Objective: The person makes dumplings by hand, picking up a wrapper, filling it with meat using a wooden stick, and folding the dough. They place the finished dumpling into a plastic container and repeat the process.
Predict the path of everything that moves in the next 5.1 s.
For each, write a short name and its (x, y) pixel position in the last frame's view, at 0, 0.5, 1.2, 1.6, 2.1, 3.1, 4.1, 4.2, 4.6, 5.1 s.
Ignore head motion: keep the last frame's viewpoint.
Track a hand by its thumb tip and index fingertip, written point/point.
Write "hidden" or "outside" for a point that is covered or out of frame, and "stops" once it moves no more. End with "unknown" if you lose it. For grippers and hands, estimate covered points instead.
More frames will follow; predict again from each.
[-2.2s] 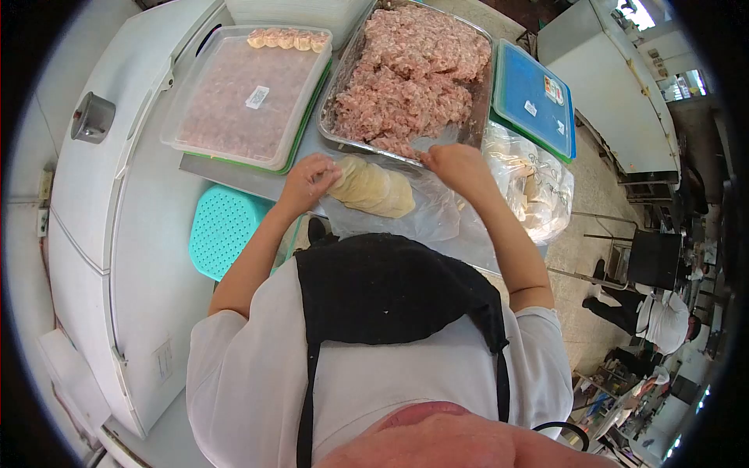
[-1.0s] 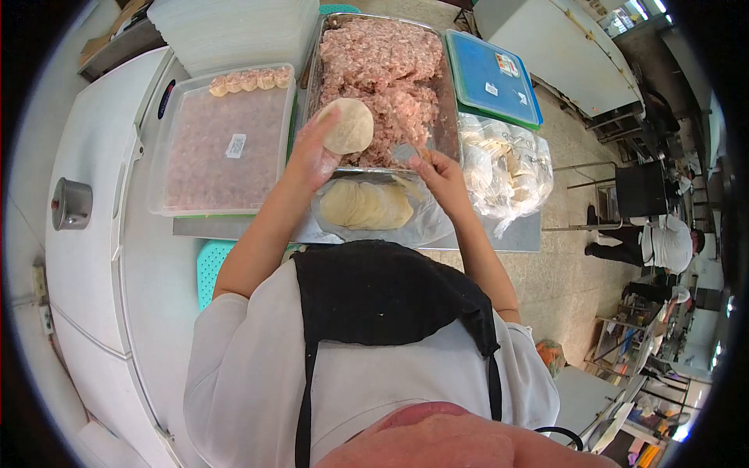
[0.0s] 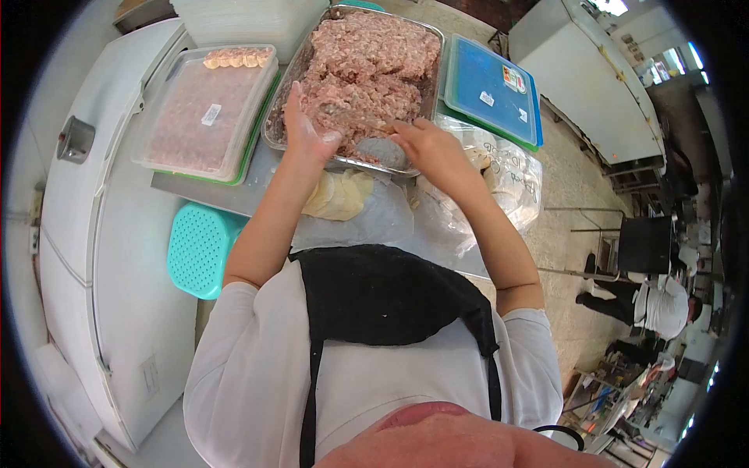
wooden filling stick: (370, 122) (377, 112) (414, 107) (426, 94) (346, 92) (360, 126) (398, 141) (393, 145) (379, 158) (357, 155)
dumpling wrapper / dumpling: (329, 117) (344, 107) (340, 96) (336, 82) (318, 88) (197, 63) stops
dumpling wrapper / dumpling: hidden hidden hidden hidden hidden hidden hidden hidden (362, 188) (269, 114)
left hand: (295, 80)/(330, 77) (364, 122)/(368, 98) (345, 70)/(343, 72) (361, 96)/(345, 60) (334, 102)/(327, 78) (199, 66)/(190, 41) (328, 176)/(330, 168) (357, 196)/(361, 186) (363, 178)/(359, 174) (258, 99)/(265, 90)
right hand: (398, 135)/(401, 127) (421, 138)/(413, 126) (432, 120)/(431, 112) (457, 121)/(455, 114) (396, 115)/(398, 98) (363, 147)/(372, 142) (420, 125)/(423, 130) (408, 128)/(411, 130) (418, 158)/(421, 160) (373, 153)/(385, 161)

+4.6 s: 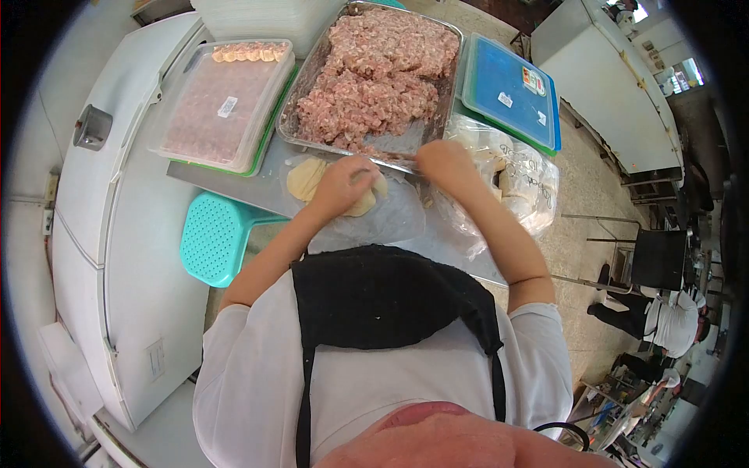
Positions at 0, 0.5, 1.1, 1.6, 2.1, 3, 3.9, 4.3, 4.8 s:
wooden filling stick: (392, 156) (370, 152) (351, 101) (325, 92) (380, 117) (393, 105) (292, 94) (257, 91) (357, 121)
dumpling wrapper / dumpling: (373, 185) (286, 109) (321, 79) (317, 83) (339, 100) (339, 105) (277, 84) (231, 77) (212, 56)
left hand: (374, 175)/(371, 171) (272, 93)/(279, 85) (284, 59)/(320, 50) (284, 42)/(323, 52) (358, 118)/(366, 86) (358, 122)/(353, 87) (277, 107)/(288, 80) (232, 92)/(239, 73) (208, 58)/(200, 34)
right hand: (431, 157)/(434, 159) (385, 150)/(398, 159) (372, 118)/(379, 109) (363, 116)/(366, 98) (407, 134)/(400, 128) (435, 130)/(430, 118) (328, 115)/(335, 100) (276, 113)/(290, 102) (358, 146)/(362, 140)

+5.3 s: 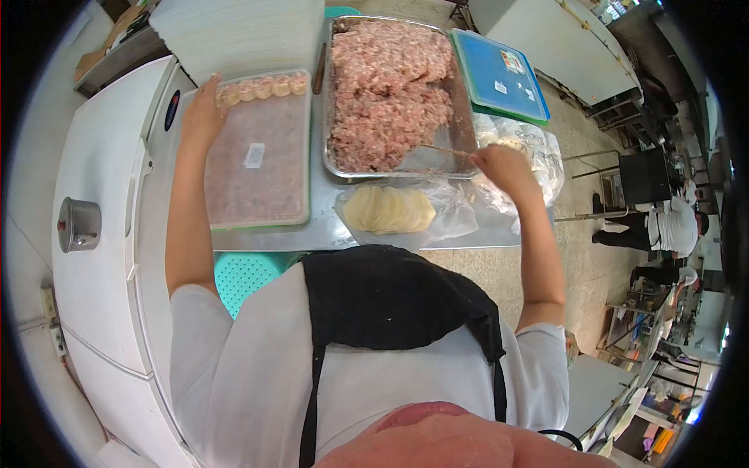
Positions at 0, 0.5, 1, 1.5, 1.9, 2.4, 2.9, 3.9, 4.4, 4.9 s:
wooden filling stick: (445, 150) (445, 167) (454, 156) (451, 167) hidden hidden hidden (388, 165) (415, 129) (435, 136)
dumpling wrapper / dumpling: (219, 98) (203, 104) stops
dumpling wrapper / dumpling: hidden (382, 203) (385, 206) (380, 207) (383, 200) (379, 190) (390, 194) (325, 190) (386, 125) (397, 135)
left hand: (219, 97)/(214, 69) (376, 195)/(373, 188) (382, 206)/(375, 201) (373, 205)/(369, 203) (388, 203)/(382, 196) (372, 187)/(366, 185) (388, 192)/(387, 176) (321, 183)/(321, 173) (337, 106)/(378, 96) (360, 107)/(391, 106)
right hand: (474, 155)/(485, 161) (468, 169)/(469, 170) (488, 147)/(491, 149) (465, 162)/(474, 166) (408, 148)/(414, 145) (392, 150)/(402, 148) (417, 160)/(428, 155) (402, 162)/(406, 165) (434, 148)/(427, 137) (473, 157)/(467, 140)

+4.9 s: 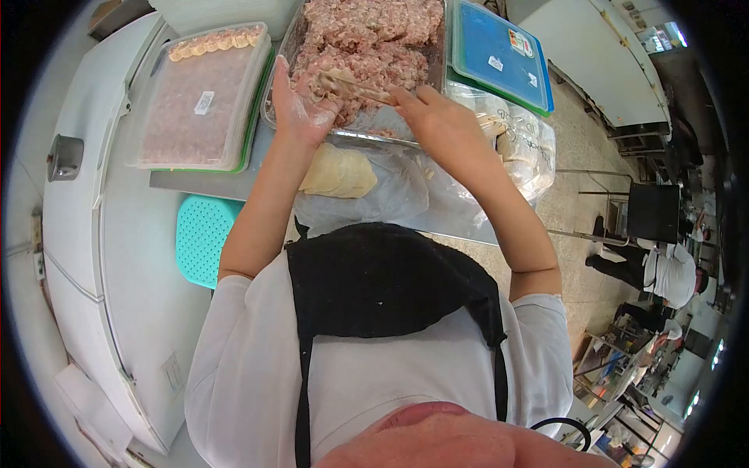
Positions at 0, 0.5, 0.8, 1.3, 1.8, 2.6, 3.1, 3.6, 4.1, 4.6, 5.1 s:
wooden filling stick: (357, 87) (340, 121) (370, 99) (378, 112) (408, 99) (323, 63) (207, 98) (347, 97) (347, 117) (410, 92) (386, 121)
dumpling wrapper / dumpling: (324, 87) (251, 91) (312, 105) (339, 110) (316, 96) (242, 86) (197, 95) (165, 55) (178, 52) (168, 51) (168, 51)
left hand: (278, 54)/(327, 56) (271, 97)/(242, 60) (333, 109)/(322, 69) (371, 126)/(368, 97) (342, 104)/(325, 77) (258, 96)/(255, 52) (202, 115)/(206, 90) (164, 59)/(158, 42) (164, 57)/(164, 42) (185, 51)/(176, 22) (322, 156)/(320, 143)
right hand: (403, 115)/(401, 96) (358, 119)/(371, 119) (405, 107)/(397, 111) (414, 121)/(404, 113) (425, 102)/(424, 93) (360, 77)/(361, 64) (242, 105)/(248, 87) (352, 120)/(359, 114) (357, 135)/(370, 126) (439, 99)/(450, 105) (429, 115)/(432, 115)

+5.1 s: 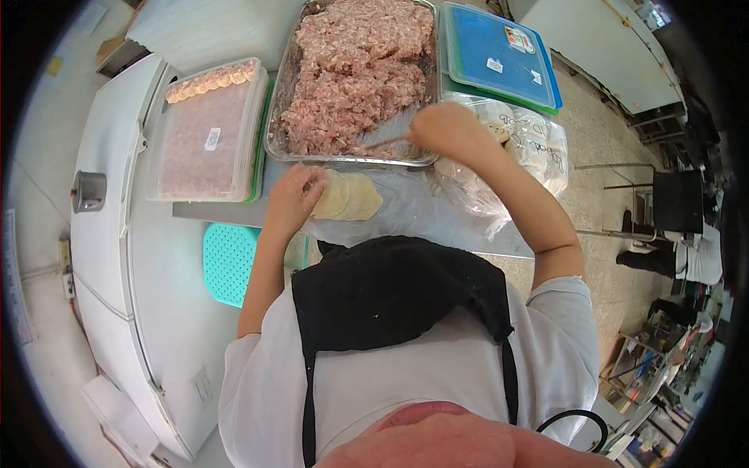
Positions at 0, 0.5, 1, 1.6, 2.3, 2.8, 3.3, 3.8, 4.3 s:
wooden filling stick: (380, 144) (400, 149) (374, 128) (336, 100) (351, 105) (351, 116) (385, 114) (372, 112) (359, 132)
dumpling wrapper / dumpling: (326, 190) (328, 186) (246, 140) (299, 87) (306, 116) (312, 119) (341, 117) (318, 116) (323, 129)
left hand: (323, 184)/(319, 172) (314, 187)/(311, 179) (231, 141)/(239, 132) (252, 67)/(299, 60) (281, 97)/(304, 90) (271, 89)/(314, 83) (368, 123)/(359, 73) (341, 115)/(334, 106) (345, 131)/(344, 108)
right hand: (422, 133)/(427, 132) (437, 138)/(442, 139) (339, 141)/(350, 140) (343, 110)/(341, 113) (379, 117)/(380, 108) (399, 132)/(396, 115) (436, 129)/(426, 120) (406, 122)/(394, 110) (414, 140)/(402, 124)

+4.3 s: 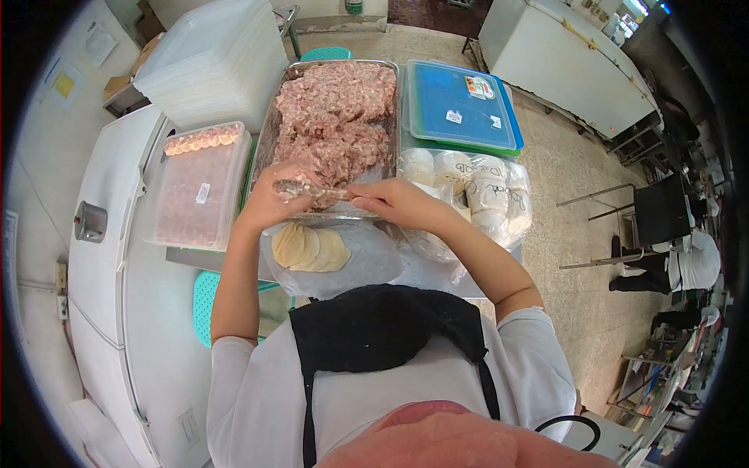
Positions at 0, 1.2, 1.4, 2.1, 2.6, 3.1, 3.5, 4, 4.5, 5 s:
wooden filling stick: (316, 192) (265, 190) (247, 183) (303, 203) (328, 191) (308, 188) (319, 199) (302, 193) (306, 177) (290, 167)
dumpling wrapper / dumpling: (290, 190) (249, 177) (228, 180) (218, 150) (228, 149) stops
dumpling wrapper / dumpling: hidden hidden hidden hidden hidden hidden (289, 242) (242, 223) (237, 168) (258, 155)
left hand: (307, 191)/(306, 171) (253, 189)/(252, 166) (238, 195)/(238, 172) (218, 158)/(215, 133) (228, 153)/(221, 119) (303, 233)/(299, 228) (280, 236)/(279, 230) (244, 218)/(241, 212) (219, 156)/(238, 148) (216, 142)/(262, 131)
right hand: (361, 197)/(354, 182) (289, 211)/(295, 194) (267, 208)/(276, 187) (312, 230)/(321, 219) (345, 218)/(352, 216) (323, 182)/(337, 181) (332, 193)/(342, 194) (311, 189)/(328, 192) (313, 175)/(319, 195) (316, 183)/(321, 173)

